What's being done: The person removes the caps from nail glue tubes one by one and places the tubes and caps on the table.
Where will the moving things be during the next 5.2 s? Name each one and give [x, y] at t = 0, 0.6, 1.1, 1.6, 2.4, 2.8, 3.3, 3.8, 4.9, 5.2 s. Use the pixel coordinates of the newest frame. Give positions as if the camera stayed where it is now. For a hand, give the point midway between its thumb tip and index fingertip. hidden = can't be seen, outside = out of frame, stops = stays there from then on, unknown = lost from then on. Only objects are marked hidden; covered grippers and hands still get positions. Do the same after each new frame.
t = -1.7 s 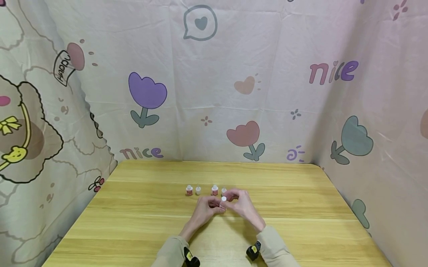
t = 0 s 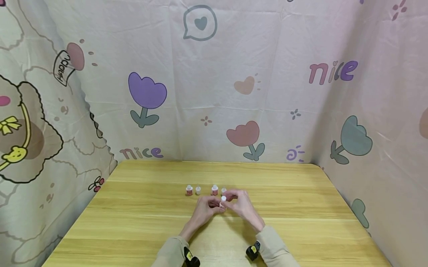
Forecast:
white cap with brush: [223, 199] [224, 198] [225, 197] [226, 196] [228, 194] [231, 192] [235, 191] [237, 193] stops
right hand: [217, 203] [218, 201] [219, 201] [220, 199] [222, 195] [227, 194] [232, 193] [234, 196] stops

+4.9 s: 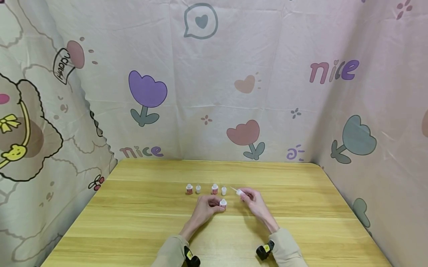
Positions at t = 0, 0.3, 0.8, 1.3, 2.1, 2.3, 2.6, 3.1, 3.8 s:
small pink nail glue bottle: [223, 204] [223, 204] [224, 204] [228, 203] [234, 201] [236, 199] [239, 198] [241, 195] [243, 193]
white cap with brush: [239, 193] [240, 193] [242, 193] [244, 194] [249, 193] [250, 193] stops
left hand: [220, 209] [221, 210] [221, 209] [226, 208] [232, 204] [235, 203] [237, 201] [240, 198] [242, 195]
right hand: [235, 195] [236, 196] [238, 197] [240, 197] [245, 198] [245, 197] [247, 197] stops

